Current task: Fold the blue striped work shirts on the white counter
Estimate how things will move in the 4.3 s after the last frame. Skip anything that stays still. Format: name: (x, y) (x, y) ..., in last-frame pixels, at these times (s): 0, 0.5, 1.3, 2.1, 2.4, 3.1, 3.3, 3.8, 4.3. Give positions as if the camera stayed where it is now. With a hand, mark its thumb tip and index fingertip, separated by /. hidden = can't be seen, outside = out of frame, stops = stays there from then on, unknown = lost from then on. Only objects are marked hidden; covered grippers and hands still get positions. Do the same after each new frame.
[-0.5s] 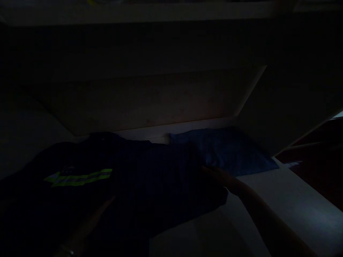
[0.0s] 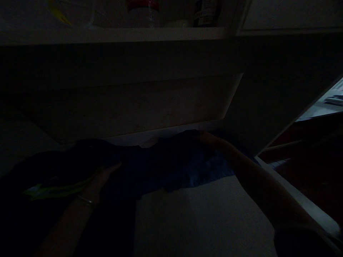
blue striped work shirt: (161, 168) (206, 155) (202, 157) (203, 158) (202, 159) (205, 159) stops
blue striped work shirt: (59, 207) (59, 207) (59, 207) (59, 207) (59, 207) (59, 207) (59, 207) (59, 207) (68, 227)
left hand: (124, 163)/(121, 161) (175, 159)/(172, 156) (175, 163)/(172, 162) (156, 187)/(159, 179) (129, 188)/(137, 185) (136, 188)/(141, 179) (142, 185)/(142, 180) (119, 180)/(122, 175) (125, 199)/(132, 190)
right hand: (190, 137)/(190, 138) (239, 130)/(238, 134) (232, 148)/(238, 150) stops

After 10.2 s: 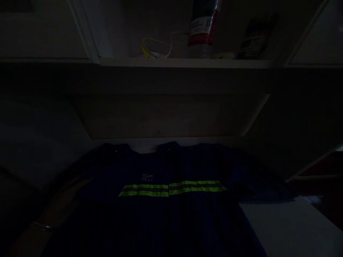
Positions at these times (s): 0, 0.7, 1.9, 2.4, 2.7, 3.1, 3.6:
blue striped work shirt: hidden (190, 210) hidden (172, 201) (169, 207) stops

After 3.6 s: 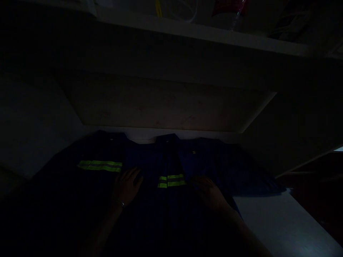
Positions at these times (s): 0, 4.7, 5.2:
blue striped work shirt: (169, 203) (164, 172) (166, 168)
left hand: (141, 177)/(141, 170) (131, 165)/(125, 166) (138, 160)/(136, 164)
right hand: (197, 190)/(189, 180) (199, 156)/(198, 155) (201, 148)/(197, 143)

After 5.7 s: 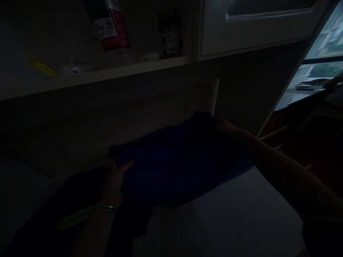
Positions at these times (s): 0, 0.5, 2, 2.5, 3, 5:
blue striped work shirt: (169, 163) (195, 172) (224, 156) stops
blue striped work shirt: (70, 225) (70, 225) (70, 225) outside outside (149, 199)
left hand: (135, 159)/(127, 152) (171, 180)/(166, 178) outside outside outside unknown
right hand: (213, 125)/(212, 123) (223, 152)/(220, 146) (147, 220)/(149, 213) (129, 195)/(133, 197) (138, 189)/(143, 182) (187, 148)/(185, 140)

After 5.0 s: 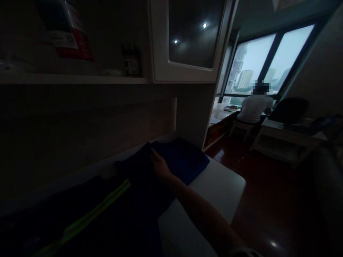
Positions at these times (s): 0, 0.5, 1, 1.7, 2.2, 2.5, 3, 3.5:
blue striped work shirt: (107, 221) (116, 246) (116, 240) (119, 237) (114, 236) (113, 250) stops
right hand: (152, 156)/(150, 149) (171, 155)/(173, 149) (130, 164)/(129, 157) (119, 172)/(121, 170) (119, 165)/(118, 162) (110, 214)/(107, 201) (115, 256)/(110, 242) (122, 233)/(118, 225)

